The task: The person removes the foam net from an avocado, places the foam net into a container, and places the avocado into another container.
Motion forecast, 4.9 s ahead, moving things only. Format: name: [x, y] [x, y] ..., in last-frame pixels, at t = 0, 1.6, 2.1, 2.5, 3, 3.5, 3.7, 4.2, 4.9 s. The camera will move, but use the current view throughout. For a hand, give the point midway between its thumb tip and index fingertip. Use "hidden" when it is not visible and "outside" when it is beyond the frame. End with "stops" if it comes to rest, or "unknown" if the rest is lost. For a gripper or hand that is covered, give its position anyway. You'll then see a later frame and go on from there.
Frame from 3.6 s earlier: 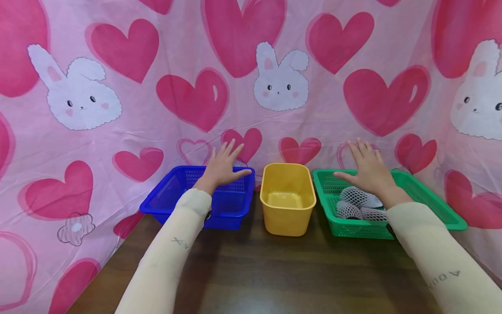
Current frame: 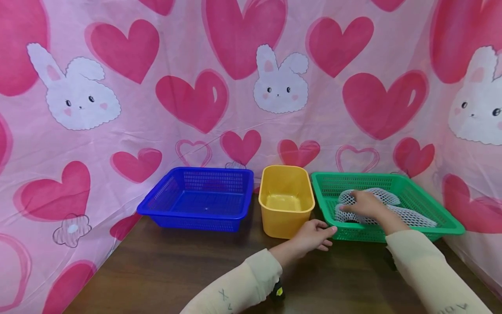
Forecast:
white foam net sleeve: [344, 215] hidden hidden hidden [341, 204] [342, 201] [343, 199] [345, 190] [345, 185]
dark green avocado: [346, 216] hidden hidden hidden hidden [344, 204] [346, 201] [348, 193] [349, 189]

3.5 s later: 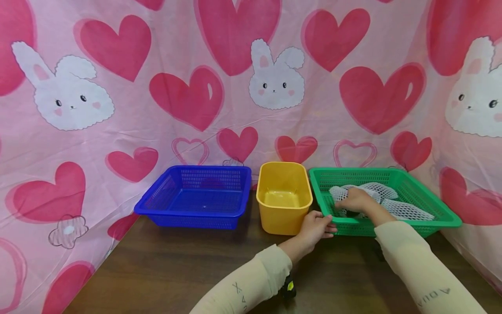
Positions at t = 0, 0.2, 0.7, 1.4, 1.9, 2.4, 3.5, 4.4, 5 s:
white foam net sleeve: [340, 197] [341, 194] [342, 186] [342, 181] [333, 186] [323, 198] [295, 238] [282, 256] [281, 260]
dark green avocado: [342, 200] [343, 197] [346, 188] [346, 185] [337, 189] [329, 202] [302, 242] [289, 258] [288, 261]
left hand: [332, 218] [332, 218] [331, 218] [325, 226] [316, 232] [297, 229] [266, 233] [261, 251] [260, 254]
right hand: [345, 201] [345, 198] [346, 190] [345, 186] [336, 190] [323, 202] [296, 243] [285, 260] [284, 264]

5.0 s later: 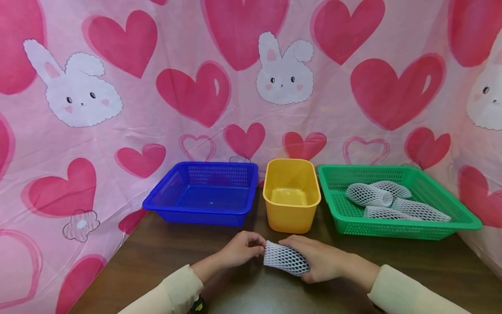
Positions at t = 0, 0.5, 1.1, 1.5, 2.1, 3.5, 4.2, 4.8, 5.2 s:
white foam net sleeve: [287, 259] [287, 259] [292, 259] [292, 259] [293, 258] [296, 258] stops
dark green avocado: [294, 261] [295, 261] [298, 261] [298, 260] [298, 260] [294, 259] [288, 256] [285, 253] [285, 253]
left hand: [266, 252] [267, 252] [271, 252] [276, 253] [279, 261] [284, 264] [279, 260] [280, 254] [280, 255]
right hand: [290, 263] [291, 261] [300, 261] [301, 262] [300, 262] [302, 263] [305, 259] stops

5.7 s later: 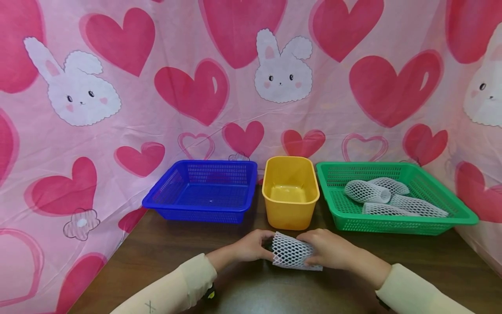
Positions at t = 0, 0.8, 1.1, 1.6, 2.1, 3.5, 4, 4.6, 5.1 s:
white foam net sleeve: [295, 252] [296, 250] [298, 249] [307, 243] [312, 223] [286, 175] [284, 179] [281, 184] [280, 187]
dark green avocado: [282, 249] [277, 247] [274, 245] [270, 240] [267, 237] [262, 234] stops
left hand: [279, 252] [278, 249] [276, 246] [270, 241] [265, 238] [260, 235] stops
right hand: [300, 257] [303, 256] [306, 253] [315, 245] [322, 226] [294, 178] [291, 184] [285, 189] [285, 194]

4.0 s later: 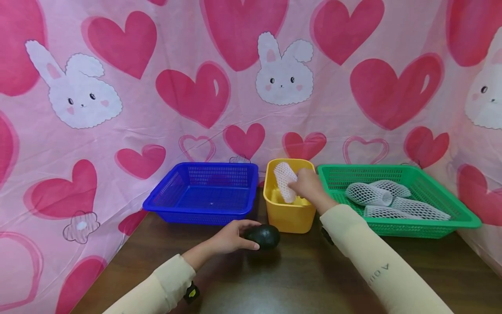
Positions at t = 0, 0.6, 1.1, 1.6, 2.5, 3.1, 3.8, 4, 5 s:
white foam net sleeve: [285, 181] [283, 187] [281, 189] [281, 194] [282, 195] [290, 196] stops
dark green avocado: [263, 236] [262, 236] [262, 236] [261, 236] [260, 234] [252, 223] [234, 198] [229, 192] [208, 182]
left hand: [261, 238] [261, 238] [260, 238] [259, 238] [258, 235] [249, 223] [231, 200] [225, 194] [205, 183]
right hand: [292, 186] [286, 191] [286, 196] [284, 199] [284, 197] [288, 192] [281, 182] [274, 179] [247, 217]

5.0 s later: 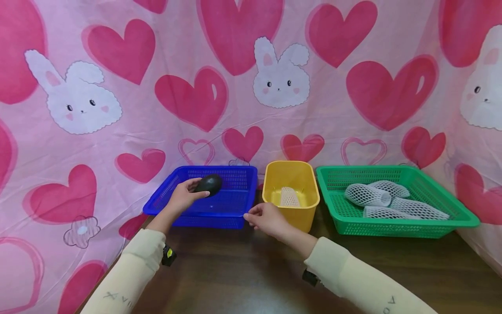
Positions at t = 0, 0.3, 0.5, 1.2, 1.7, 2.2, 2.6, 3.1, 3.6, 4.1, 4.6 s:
dark green avocado: [207, 185] [203, 187] [199, 188] [187, 195] [180, 200] [180, 203] stops
left hand: [204, 186] [200, 188] [197, 190] [183, 196] [175, 205] [174, 207] [174, 207] [173, 206] [173, 205] [173, 207] [182, 201]

